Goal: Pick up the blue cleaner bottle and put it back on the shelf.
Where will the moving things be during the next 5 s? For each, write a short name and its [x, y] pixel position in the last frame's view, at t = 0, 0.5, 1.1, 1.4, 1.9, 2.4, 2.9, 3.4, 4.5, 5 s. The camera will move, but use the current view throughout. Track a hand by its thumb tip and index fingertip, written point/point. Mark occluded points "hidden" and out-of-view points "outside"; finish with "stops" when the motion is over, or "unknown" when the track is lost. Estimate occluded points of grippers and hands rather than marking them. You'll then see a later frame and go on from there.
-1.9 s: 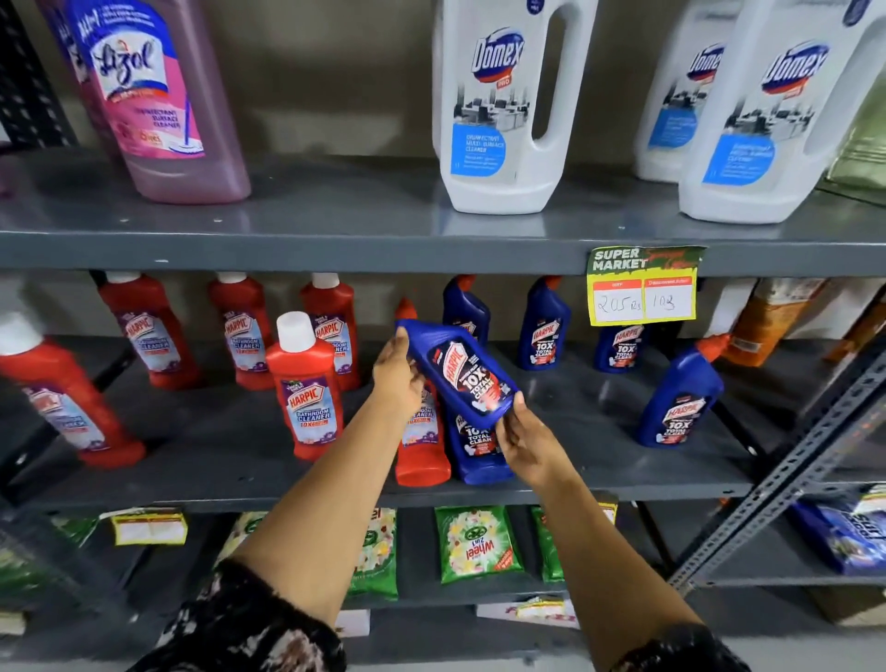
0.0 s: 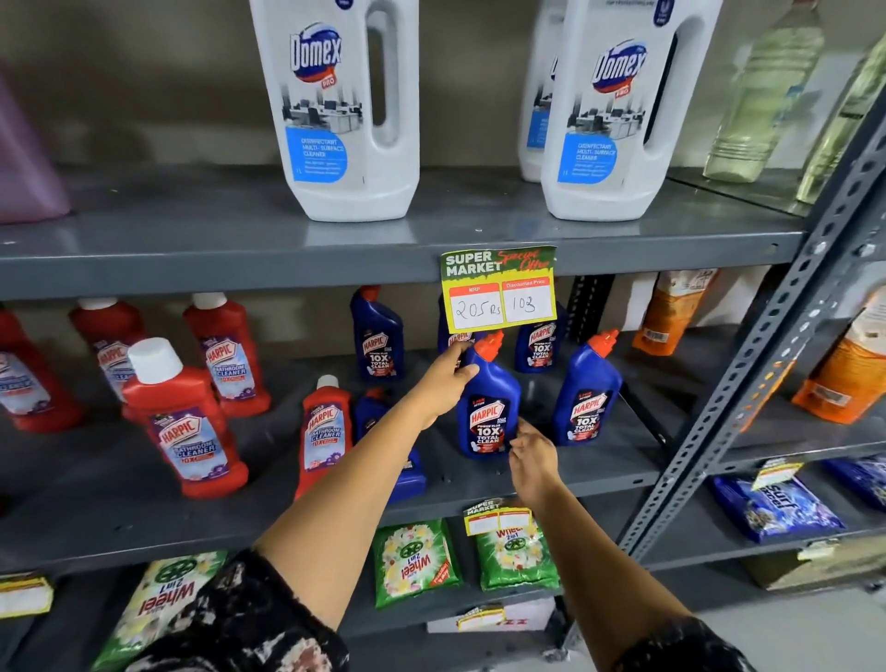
blue Harpic toilet cleaner bottle: [487, 403] [503, 413] stops
blue Harpic toilet cleaner bottle: [385, 441] [385, 441] [377, 447] [382, 450] [382, 415] [336, 416] [36, 486] outside [208, 475] [389, 397]
left hand: [475, 366]/[476, 342] [429, 381]/[430, 373] [372, 423]/[390, 425] [375, 434]/[387, 437] [377, 413]/[381, 410] [336, 422]/[352, 407] [79, 505]/[134, 461] outside [189, 505]/[213, 469] [363, 404]/[365, 380]
right hand: [512, 449]/[504, 416] [521, 459]/[524, 442] [424, 436]/[422, 450] [418, 441]/[417, 447] [425, 429]/[417, 419] [386, 430]/[378, 417] [157, 494]/[184, 458] [61, 470]/[59, 442] [276, 511]/[273, 463] [420, 418]/[418, 389]

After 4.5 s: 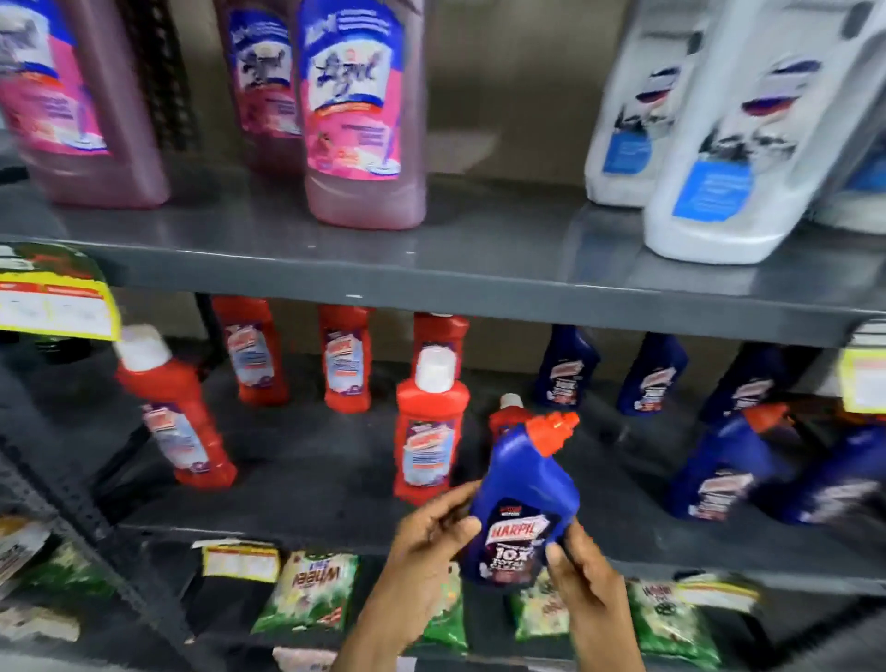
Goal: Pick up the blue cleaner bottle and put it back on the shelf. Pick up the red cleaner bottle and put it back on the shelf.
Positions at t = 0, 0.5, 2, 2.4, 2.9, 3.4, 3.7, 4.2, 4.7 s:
blue Harpic toilet cleaner bottle: [522, 510] [624, 442] [623, 452] stops
red Harpic bathroom cleaner bottle: [509, 420] [509, 420] [546, 442] [556, 467] [425, 557] [312, 412] [320, 413] [325, 419] [326, 418]
left hand: [491, 534]/[488, 494] [590, 442]/[586, 415] [533, 462]/[527, 439] [549, 495]/[542, 463] [415, 627]/[423, 555] [288, 443]/[298, 416] [294, 432]/[299, 411] [293, 440]/[302, 423] [255, 501]/[194, 494]
right hand: [537, 549]/[545, 499] [649, 469]/[644, 435] [576, 471]/[555, 448] [591, 509]/[558, 474] [464, 628]/[439, 565] [333, 447]/[335, 414] [339, 447]/[345, 418] [341, 460]/[348, 428] [310, 516]/[357, 463]

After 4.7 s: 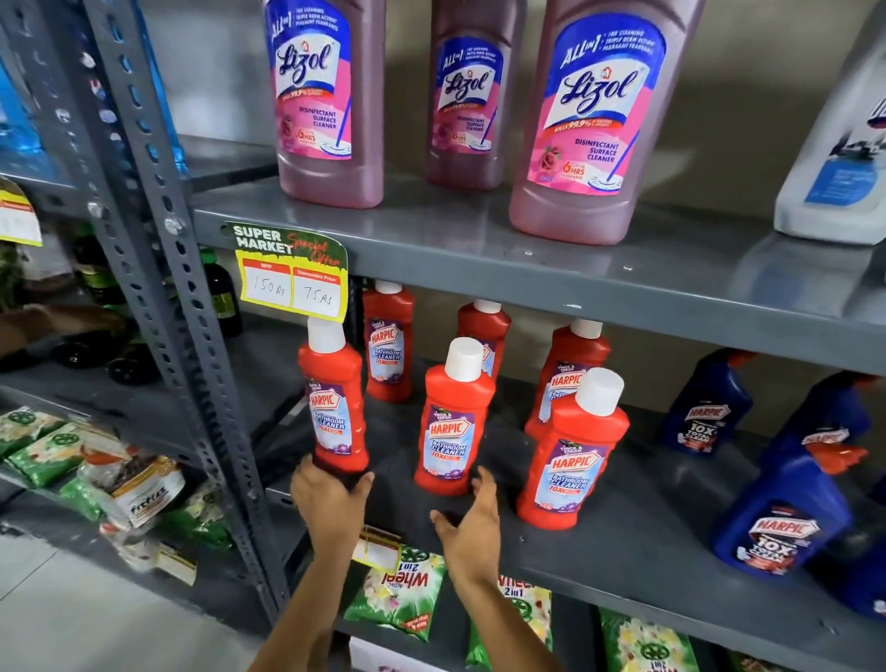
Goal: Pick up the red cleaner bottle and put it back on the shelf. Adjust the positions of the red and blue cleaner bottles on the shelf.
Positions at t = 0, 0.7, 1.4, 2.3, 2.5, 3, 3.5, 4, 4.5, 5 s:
blue Harpic toilet cleaner bottle: [867, 574] [867, 574] [867, 574] [867, 574] [867, 574] [867, 574] [867, 574] [867, 574] [867, 574] [842, 539]
blue Harpic toilet cleaner bottle: [784, 515] [784, 515] [784, 515] [779, 510] [778, 509] [755, 510] [757, 511] [760, 512] [753, 514] [753, 514]
left hand: [376, 491]/[324, 474] [374, 467]/[315, 456] [406, 534]/[383, 525] [591, 537]/[512, 511] [592, 531]/[514, 511] [587, 530]/[517, 510] [586, 528]/[518, 507] [586, 532]/[513, 506] [718, 621]/[659, 599] outside/[842, 576]
right hand: [432, 517]/[478, 472] [402, 474]/[474, 467] [477, 554]/[507, 527] [703, 537]/[819, 559] [703, 536]/[814, 557] [682, 551]/[785, 560] [686, 547]/[783, 565] [685, 552]/[786, 564] [858, 661]/outside outside

